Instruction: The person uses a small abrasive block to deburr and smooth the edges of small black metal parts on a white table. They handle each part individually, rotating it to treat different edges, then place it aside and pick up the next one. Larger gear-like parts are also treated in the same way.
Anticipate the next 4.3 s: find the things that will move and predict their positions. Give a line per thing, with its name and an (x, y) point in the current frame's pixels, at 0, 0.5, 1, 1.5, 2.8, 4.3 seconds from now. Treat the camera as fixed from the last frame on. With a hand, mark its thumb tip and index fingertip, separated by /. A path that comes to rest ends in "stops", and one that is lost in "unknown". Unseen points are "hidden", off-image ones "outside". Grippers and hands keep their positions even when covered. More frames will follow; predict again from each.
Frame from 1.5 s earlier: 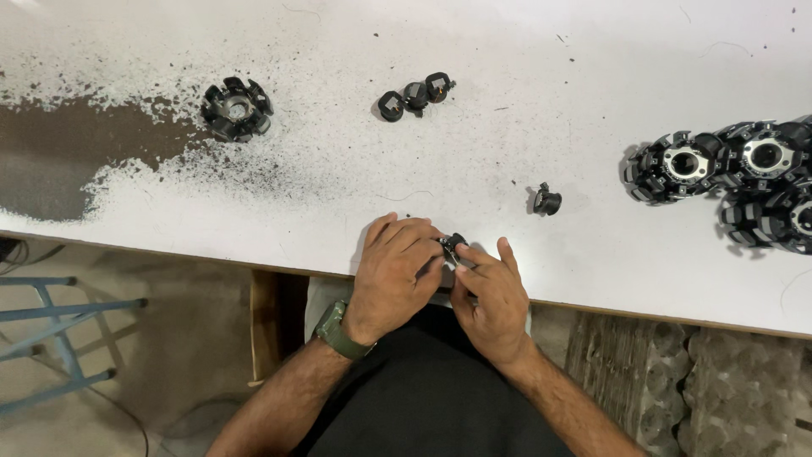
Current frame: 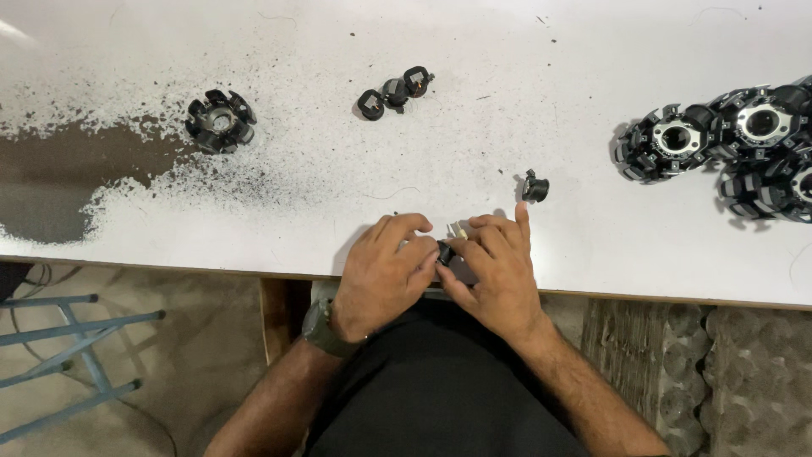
small blade tool with taped handle: (457, 230) (463, 230) (462, 229) (477, 242) (463, 276) (450, 260)
left hand: (433, 256)/(431, 247) (421, 250)/(420, 233) (429, 251)/(427, 251) (431, 255)/(425, 256) (431, 254)/(431, 249) (430, 253)/(430, 251)
right hand: (441, 271)/(450, 244) (445, 267)/(454, 242) (444, 268)/(452, 241) (466, 266)/(464, 253) (456, 281)/(457, 266) (455, 276)/(452, 265)

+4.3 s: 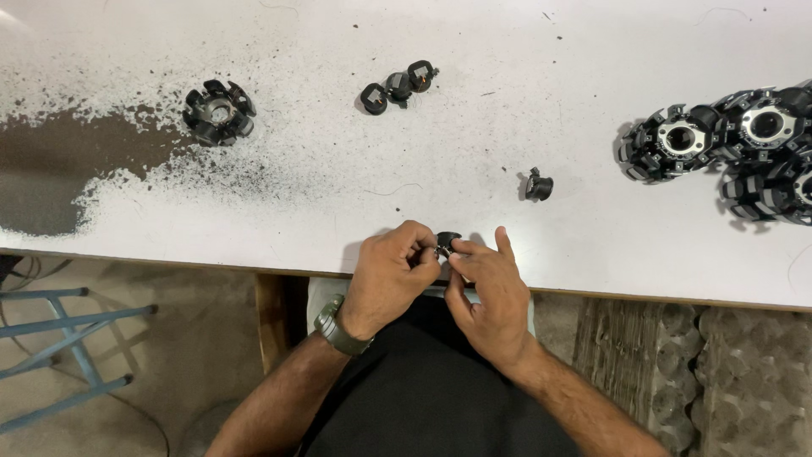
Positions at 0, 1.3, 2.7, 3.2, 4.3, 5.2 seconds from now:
small blade tool with taped handle: (450, 258) (464, 267) (503, 216) (472, 221) (475, 228) (458, 256)
small black bobbin-shaped part: (448, 242) (447, 243) (601, 162) stops
small black bobbin-shaped part: (374, 98) (374, 98) (392, 129) (459, 242) stops
left hand: (430, 250)/(430, 249) (431, 250)/(430, 247) (403, 140)/(387, 119) (432, 244)/(434, 192) (444, 267)/(440, 239) (440, 259)/(440, 250)
right hand: (455, 274)/(453, 263) (460, 275)/(463, 258) (492, 246)/(493, 225) (454, 260)/(466, 230) (452, 260)/(470, 240) (462, 269)/(464, 259)

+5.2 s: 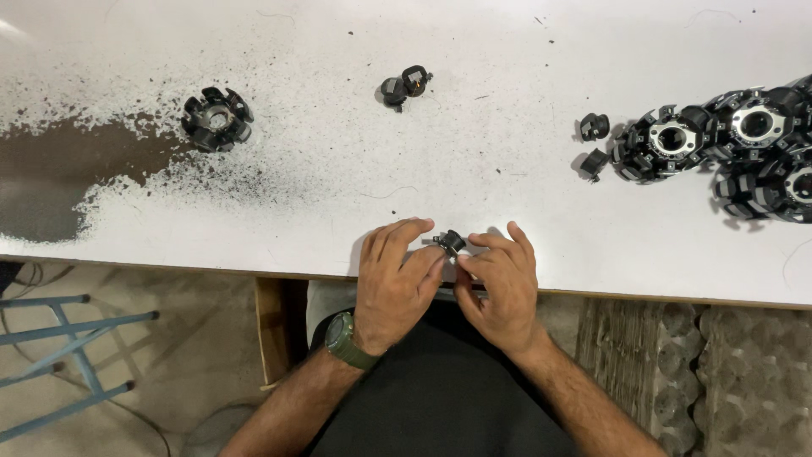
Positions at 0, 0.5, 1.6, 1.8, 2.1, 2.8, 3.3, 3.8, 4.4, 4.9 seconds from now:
small blade tool with taped handle: (455, 258) (455, 263) (470, 259) (464, 258) (457, 261) (456, 263) (457, 266) (459, 265) (485, 220) (465, 231)
left hand: (438, 261)/(437, 252) (444, 259)/(440, 251) (439, 264)/(439, 254) (439, 263)/(440, 254) (441, 262)/(436, 261) (435, 262)/(436, 256) (440, 261)/(439, 256) (442, 261)/(441, 256) (433, 253)/(434, 219) (442, 253)/(443, 244)
right hand: (459, 271)/(461, 260) (457, 275)/(459, 263) (468, 271)/(470, 263) (464, 272)/(464, 262) (458, 274)/(463, 262) (458, 272)/(459, 263) (461, 274)/(460, 269) (464, 271)/(463, 269) (463, 262)/(477, 235) (447, 270)/(455, 243)

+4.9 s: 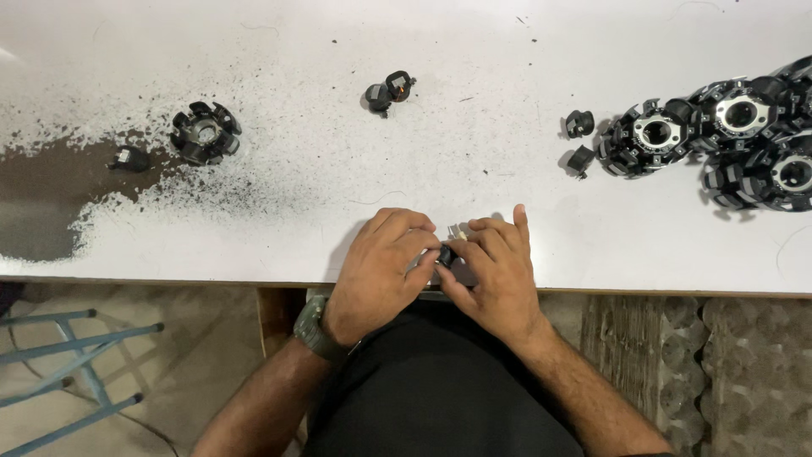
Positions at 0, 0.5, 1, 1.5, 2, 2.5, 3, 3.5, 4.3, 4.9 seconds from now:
small blade tool with taped handle: (458, 232) (454, 235) (473, 231) (455, 268) (453, 266) (516, 210) (465, 215) (462, 232) (463, 272) (448, 269)
small black bobbin-shaped part: (445, 255) (443, 259) (445, 254) (445, 256) (444, 256) (522, 180) stops
small black bobbin-shaped part: (378, 98) (378, 98) (378, 98) (378, 98) (378, 98) (378, 98) (429, 242) (443, 254) stops
left hand: (435, 256)/(436, 246) (430, 265)/(431, 255) (427, 262)/(420, 263) (433, 270)/(426, 269) (431, 269)/(428, 269) (392, 120)/(374, 70) (427, 247)/(433, 229) (421, 273)/(434, 248) (438, 272)/(432, 255) (426, 271)/(426, 263)
right hand: (442, 272)/(449, 245) (439, 274)/(448, 248) (454, 271)/(465, 245) (459, 284)/(458, 276) (456, 280)/(453, 277) (521, 228)/(517, 219) (443, 272)/(456, 229) (446, 267)/(459, 245) (460, 280)/(471, 263) (450, 282)/(453, 274)

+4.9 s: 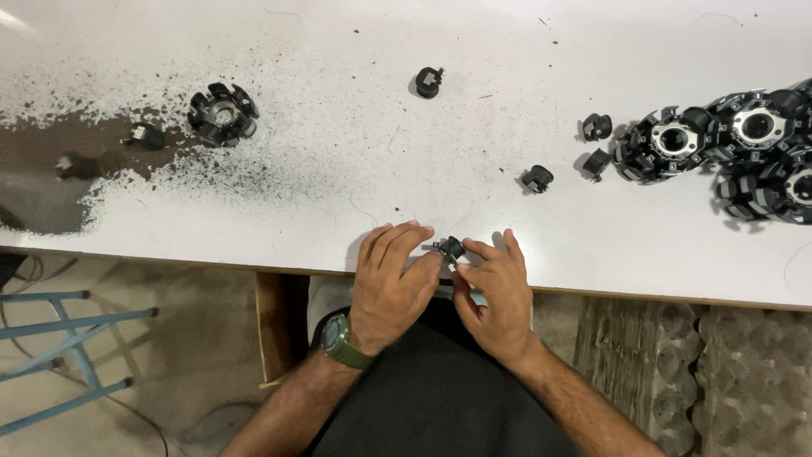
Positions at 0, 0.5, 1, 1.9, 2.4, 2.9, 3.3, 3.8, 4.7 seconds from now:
small blade tool with taped handle: (455, 265) (453, 268) (447, 265) (446, 259) (467, 223) (465, 231) (458, 233) (472, 230) (465, 276)
left hand: (433, 267)/(434, 259) (438, 263)/(437, 254) (433, 262)/(433, 260) (428, 260)/(431, 253) (448, 228)/(444, 226) (418, 258)/(420, 248) (429, 254)/(430, 244) (425, 260)/(419, 257) (437, 266)/(432, 266)
right hand: (456, 278)/(461, 271) (454, 278)/(460, 272) (453, 283)/(453, 273) (451, 272)/(446, 267) (442, 259)/(457, 232) (438, 263)/(456, 240) (438, 275)/(449, 247) (448, 271)/(460, 243) (459, 283)/(461, 270)

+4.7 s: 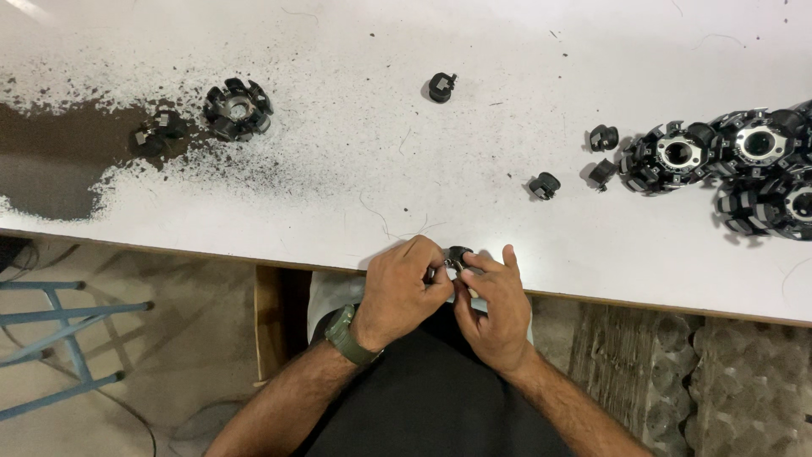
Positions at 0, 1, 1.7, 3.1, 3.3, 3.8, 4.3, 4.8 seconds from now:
small blade tool with taped handle: (467, 279) (545, 239) (498, 227) (470, 279) (464, 269) (461, 269) stops
small black bobbin-shaped part: (458, 259) (557, 198) stops
small black bobbin-shaped part: (440, 88) (440, 88) (470, 238) (461, 251) stops
left hand: (439, 269)/(435, 268) (441, 218)/(429, 202) (475, 252)/(453, 226) (444, 268)/(444, 257) stops
right hand: (460, 286)/(463, 274) (531, 247)/(542, 241) (468, 273)/(484, 238) (462, 281)/(471, 274) (461, 283)/(466, 274) (460, 282)/(466, 275) (458, 284)/(464, 281) (460, 278)/(460, 276)

